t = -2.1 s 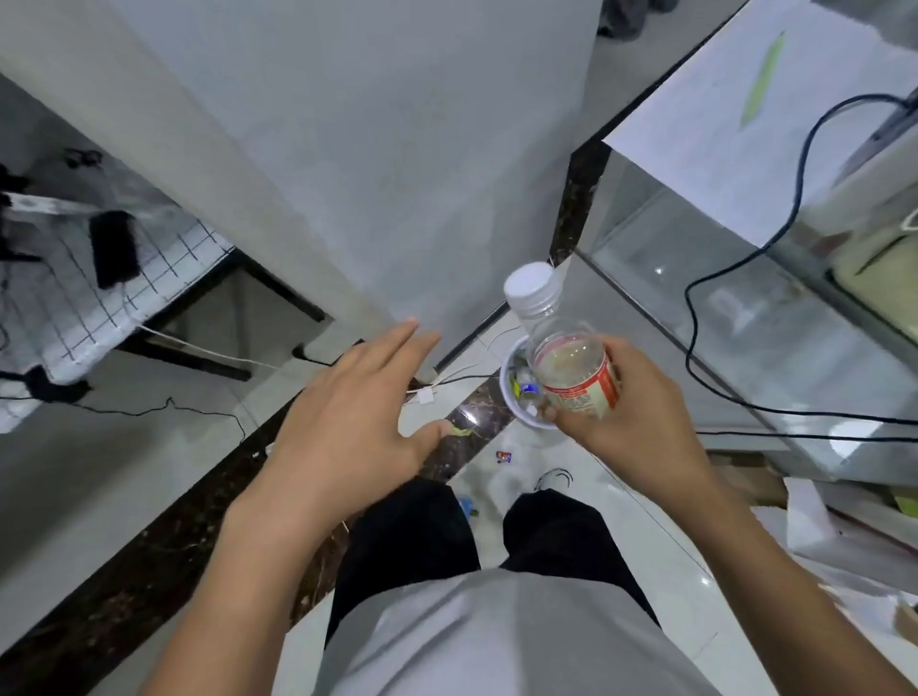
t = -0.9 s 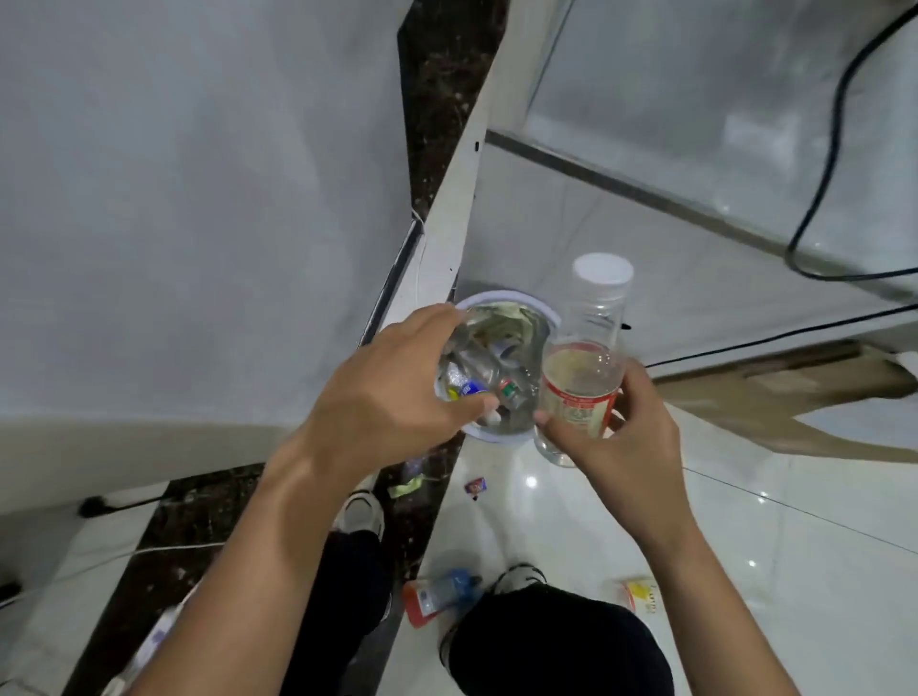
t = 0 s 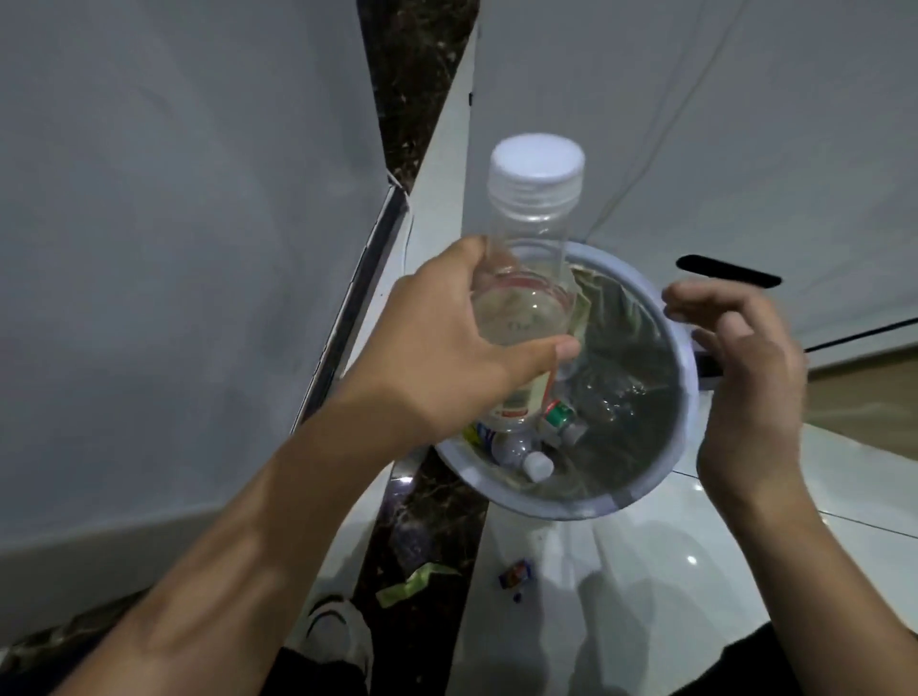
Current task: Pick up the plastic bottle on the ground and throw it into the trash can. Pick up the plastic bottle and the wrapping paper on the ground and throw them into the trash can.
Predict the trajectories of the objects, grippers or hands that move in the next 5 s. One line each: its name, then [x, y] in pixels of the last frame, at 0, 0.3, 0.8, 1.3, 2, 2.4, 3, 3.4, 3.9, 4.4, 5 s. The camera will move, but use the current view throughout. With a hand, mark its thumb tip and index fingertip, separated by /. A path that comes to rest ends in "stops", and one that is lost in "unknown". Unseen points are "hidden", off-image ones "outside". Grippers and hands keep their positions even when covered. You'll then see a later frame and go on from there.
clear bottle with white cap and red-edged label: [522, 309] [563, 367] [556, 413] [556, 413] [556, 413] [556, 413] [556, 413] [556, 413] hidden hidden hidden
left hand: [578, 346]/[538, 270] [578, 413]/[556, 304] [563, 419]/[558, 262] [470, 447]/[507, 296] unknown
right hand: [717, 324]/[667, 298] [749, 330]/[690, 325] [573, 394]/[581, 314] [604, 423]/[645, 286] unknown

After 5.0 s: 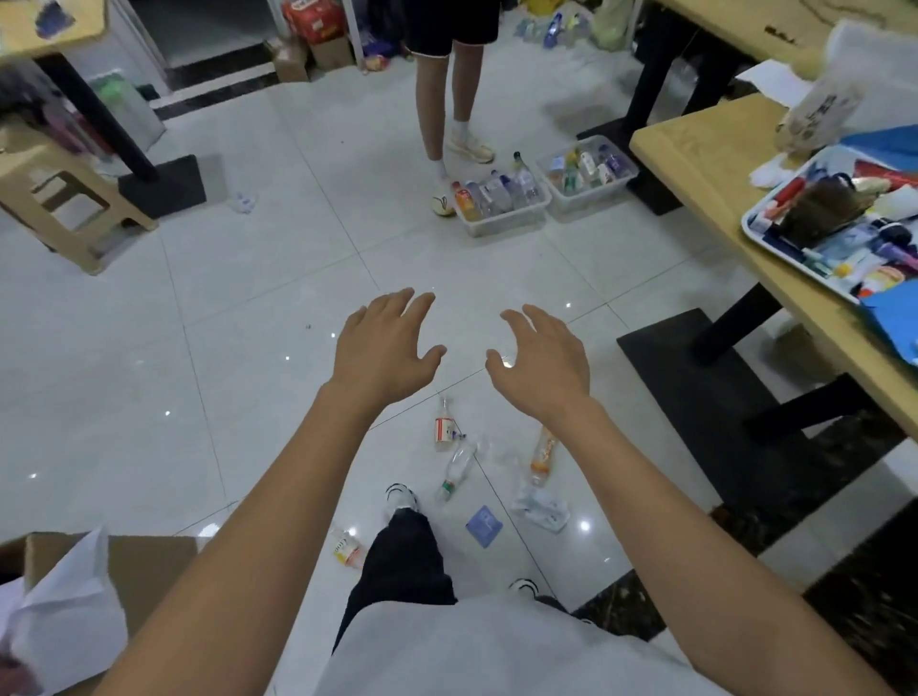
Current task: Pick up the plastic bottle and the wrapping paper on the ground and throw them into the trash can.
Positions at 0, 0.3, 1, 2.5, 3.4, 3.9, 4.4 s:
clear bottle with white and red label: [445, 423] [445, 423] [445, 423] [448, 416] [428, 378] [409, 356] [373, 305]
small colorful candy wrapper: [460, 436] [460, 436] [460, 436] hidden [453, 382] [445, 356] [409, 298]
left hand: [440, 344]/[426, 290] [407, 308]/[399, 262] [419, 356]/[402, 327] [453, 427]/[440, 401] [438, 390]/[423, 361] [419, 367]/[403, 337] [386, 318]/[363, 277]
right hand: [493, 348]/[508, 311] [453, 304]/[470, 267] [448, 356]/[458, 329] [456, 429]/[461, 414] [454, 384]/[452, 381] [445, 357]/[443, 355] [410, 304]/[406, 301]

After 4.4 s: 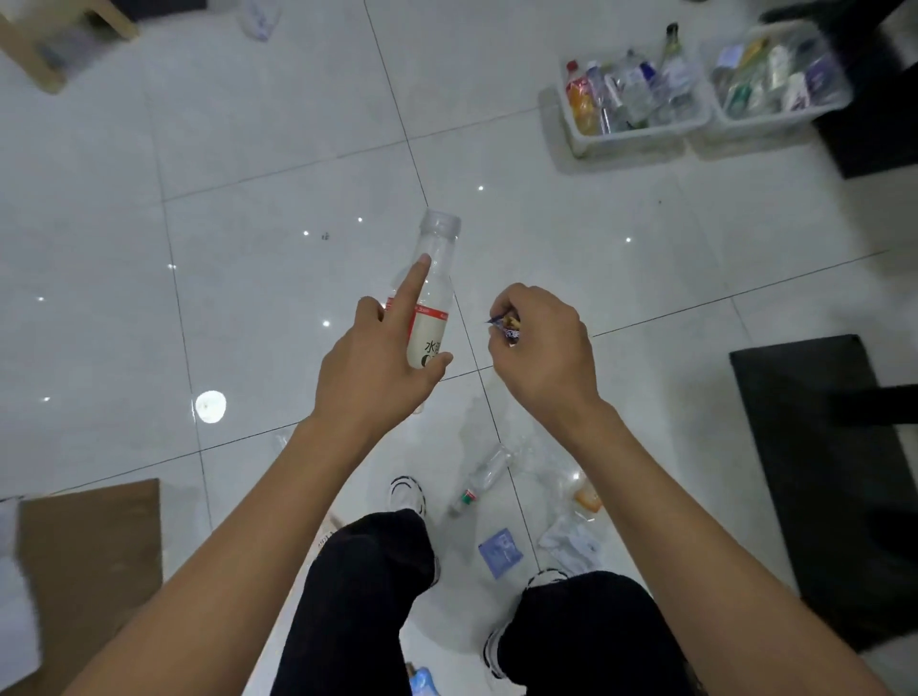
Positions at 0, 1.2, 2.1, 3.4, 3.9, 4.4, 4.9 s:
clear bottle with white and red label: [426, 309] outside hidden outside outside outside outside
small colorful candy wrapper: [506, 326] hidden hidden hidden outside outside outside

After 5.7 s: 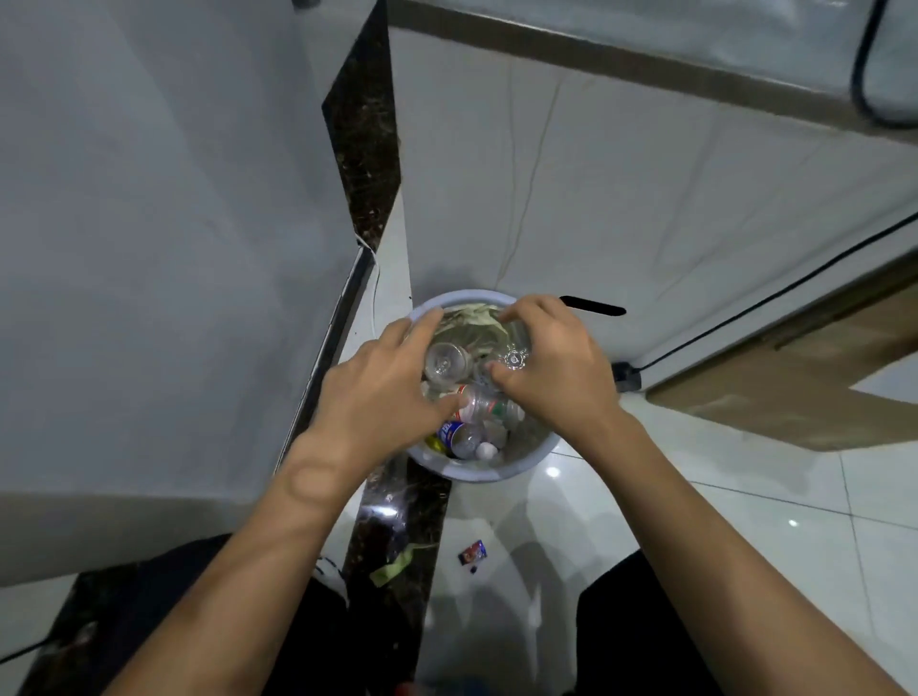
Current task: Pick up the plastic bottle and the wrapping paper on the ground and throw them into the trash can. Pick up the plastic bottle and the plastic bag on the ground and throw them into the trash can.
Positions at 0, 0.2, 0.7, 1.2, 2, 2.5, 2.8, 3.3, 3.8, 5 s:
left hand: [472, 389]/[442, 300] [518, 361]/[486, 244] unknown
right hand: [491, 361]/[503, 318] [521, 344]/[527, 266] unknown

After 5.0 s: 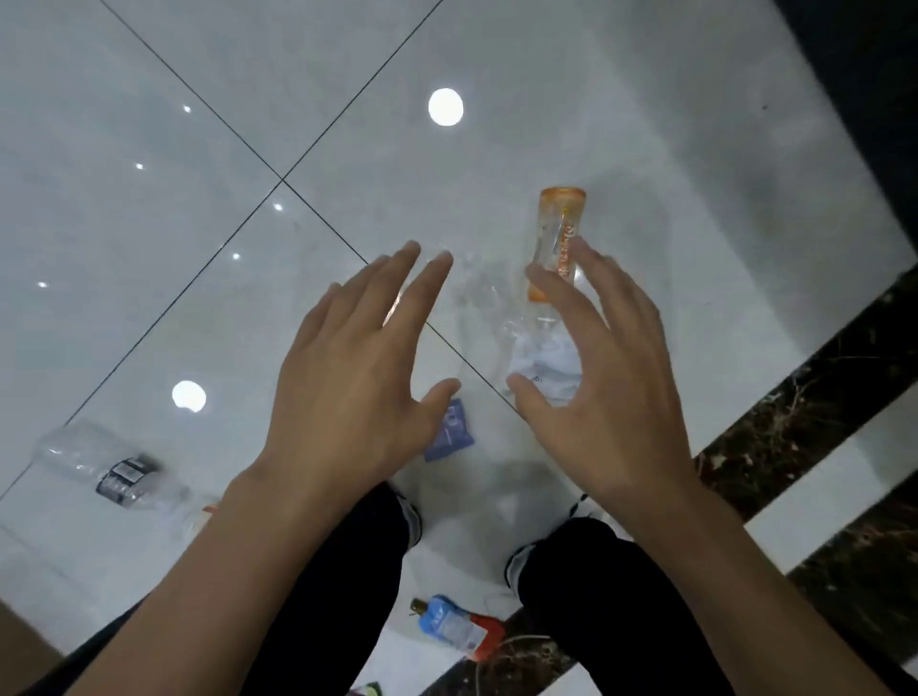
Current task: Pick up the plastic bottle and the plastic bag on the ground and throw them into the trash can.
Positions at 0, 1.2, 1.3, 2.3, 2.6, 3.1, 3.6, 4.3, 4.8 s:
crumpled clear plastic bag: [491, 294] [491, 294] [467, 297] [503, 303] [447, 262] [493, 283] [482, 291] [485, 331] [460, 235]
plastic bottle with orange label: [555, 247] [555, 247] [555, 247] [555, 247] [555, 247] [555, 247] [551, 256] [596, 274] [674, 224]
left hand: [449, 388]/[438, 257] [462, 383]/[435, 225] [455, 395]/[424, 239] [500, 310]/[509, 265] [399, 267]/[432, 234] [435, 285]/[468, 257] [430, 275]/[444, 257] [425, 336]/[458, 307] [372, 311]/[421, 213]
right hand: [513, 375]/[536, 270] [489, 290]/[456, 272] [494, 291]/[476, 284] [493, 308]/[475, 284] [559, 244]/[571, 191] [534, 244]/[557, 192] [534, 281]/[563, 216] [569, 337]/[618, 218] [610, 330]/[753, 76]

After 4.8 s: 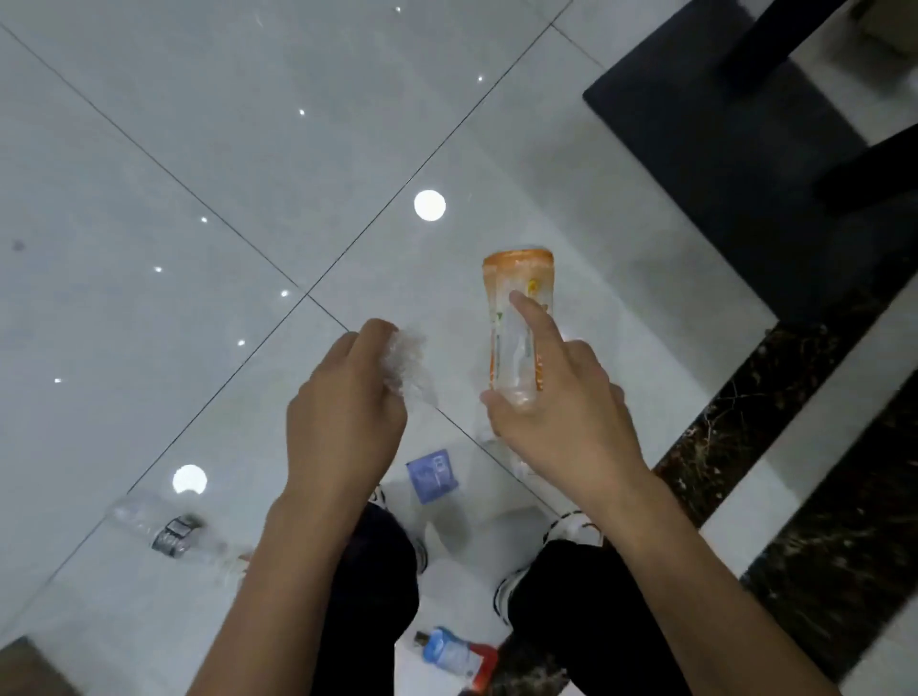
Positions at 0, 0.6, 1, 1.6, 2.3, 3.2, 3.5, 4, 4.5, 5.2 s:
crumpled clear plastic bag: [406, 362] hidden hidden hidden hidden hidden hidden hidden hidden outside
plastic bottle with orange label: [519, 337] hidden hidden hidden hidden hidden hidden hidden hidden outside

